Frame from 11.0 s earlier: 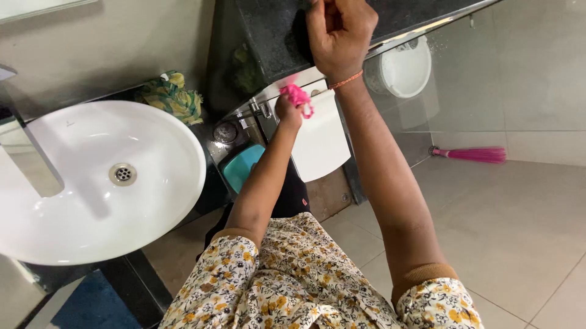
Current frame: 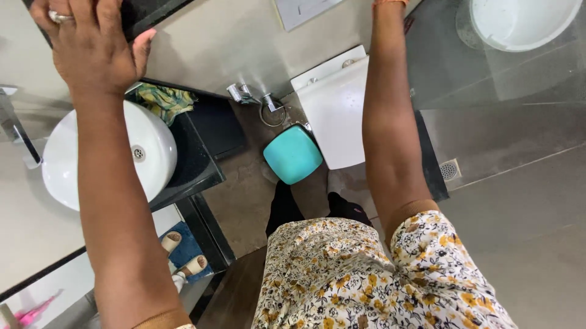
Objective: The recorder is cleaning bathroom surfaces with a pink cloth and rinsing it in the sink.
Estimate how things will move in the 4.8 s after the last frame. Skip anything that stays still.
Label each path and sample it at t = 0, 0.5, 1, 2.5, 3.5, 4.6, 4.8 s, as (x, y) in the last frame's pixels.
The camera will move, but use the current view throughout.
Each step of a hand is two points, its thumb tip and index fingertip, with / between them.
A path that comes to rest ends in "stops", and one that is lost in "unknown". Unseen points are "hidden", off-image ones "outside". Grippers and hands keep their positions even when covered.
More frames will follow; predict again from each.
pink cloth: hidden (199, 36) (307, 6) outside outside outside outside
left hand: (143, 45)/outside (137, 39)/(111, 8) (136, 40)/outside (135, 27)/outside (134, 16)/outside (81, 0)/outside (132, 63)/(87, 33)

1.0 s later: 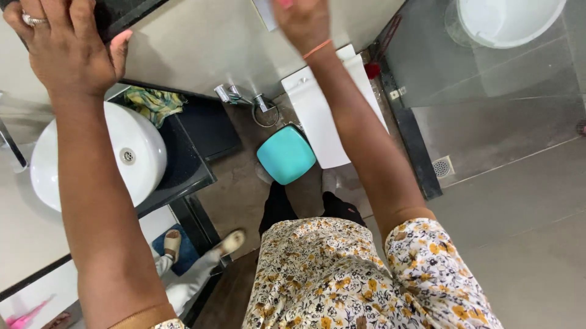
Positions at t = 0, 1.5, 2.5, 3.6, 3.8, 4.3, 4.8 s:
pink cloth: (285, 4) outside outside outside outside outside outside
left hand: (116, 46)/(85, 0) (113, 33)/outside (111, 23)/outside (54, 9)/outside (112, 69)/(65, 42) (111, 56)/(53, 16) (121, 70)/(63, 32)

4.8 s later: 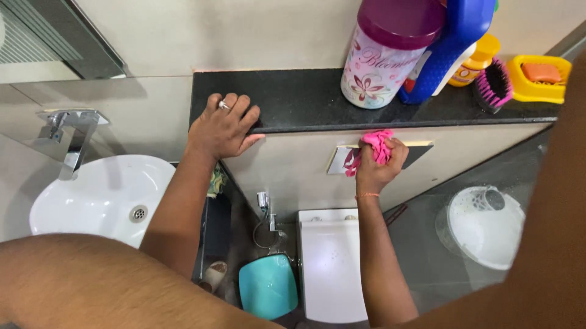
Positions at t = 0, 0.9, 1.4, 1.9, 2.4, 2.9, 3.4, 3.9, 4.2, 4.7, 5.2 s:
pink cloth: (376, 146) (374, 146) (367, 144) (290, 153) (381, 140) (341, 147) (415, 139) (427, 135) (420, 140) (375, 145) (478, 143)
left hand: (264, 147)/(254, 121) (263, 140)/(248, 119) (265, 141)/(251, 120) (269, 139)/(259, 112) (271, 136)/(255, 114) (268, 134)/(253, 116) (269, 135)/(255, 116) (265, 133)/(250, 116) (269, 135)/(252, 114) (278, 131)/(261, 111) (276, 131)/(259, 113)
right hand: (368, 146)/(383, 144) (366, 143)/(379, 142) (358, 143)/(371, 143) (299, 158)/(294, 148) (375, 135)/(392, 135) (333, 153)/(336, 144) (395, 140)/(432, 150) (430, 138)/(437, 131) (418, 143)/(423, 134) (380, 153)/(379, 136) (478, 146)/(484, 142)

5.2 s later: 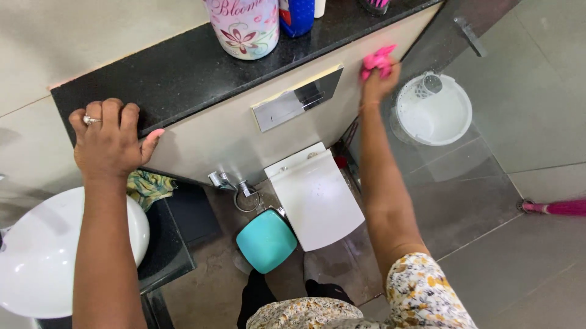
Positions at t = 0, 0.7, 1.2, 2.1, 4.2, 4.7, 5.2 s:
pink cloth: (378, 62) (244, 151) (237, 111) (196, 144) (228, 143) (189, 177) (252, 161)
left hand: (160, 135)/(128, 121) (159, 134)/(125, 124) (153, 137)/(123, 126) (156, 144)/(113, 120) unknown
right hand: (379, 65)/(383, 60) (247, 148)/(252, 144) (234, 116)/(242, 105) (198, 145)/(203, 138) (227, 146)/(227, 137) (195, 172)/(195, 169) (251, 155)/(251, 154)

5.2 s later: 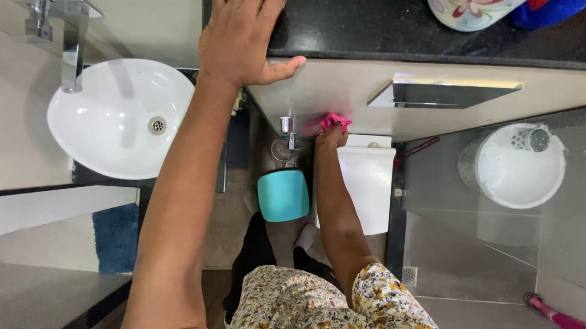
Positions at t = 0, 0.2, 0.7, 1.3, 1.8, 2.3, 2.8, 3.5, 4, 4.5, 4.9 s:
pink cloth: (335, 122) (338, 122) (269, 108) (346, 115) (350, 103) (406, 109) (455, 110) (467, 116) (399, 105) (540, 101) outside
left hand: (291, 62)/outside (288, 62)/outside (289, 62)/outside (284, 61)/(270, 1) (291, 64)/(270, 16) (293, 54)/(275, 13) (297, 63)/(271, 25) (297, 61)/(275, 25) (308, 56)/(282, 17) (305, 53)/(282, 15) (306, 53)/(284, 9)
right hand: (338, 117)/(339, 116) (336, 119)/(339, 116) (271, 108)/(279, 100) (350, 113)/(351, 105) (357, 102)/(367, 104) (415, 111)/(427, 116) (449, 102)/(465, 103) (466, 112)/(482, 112) (405, 103)/(415, 102) (534, 106)/(583, 112) (580, 79)/outside

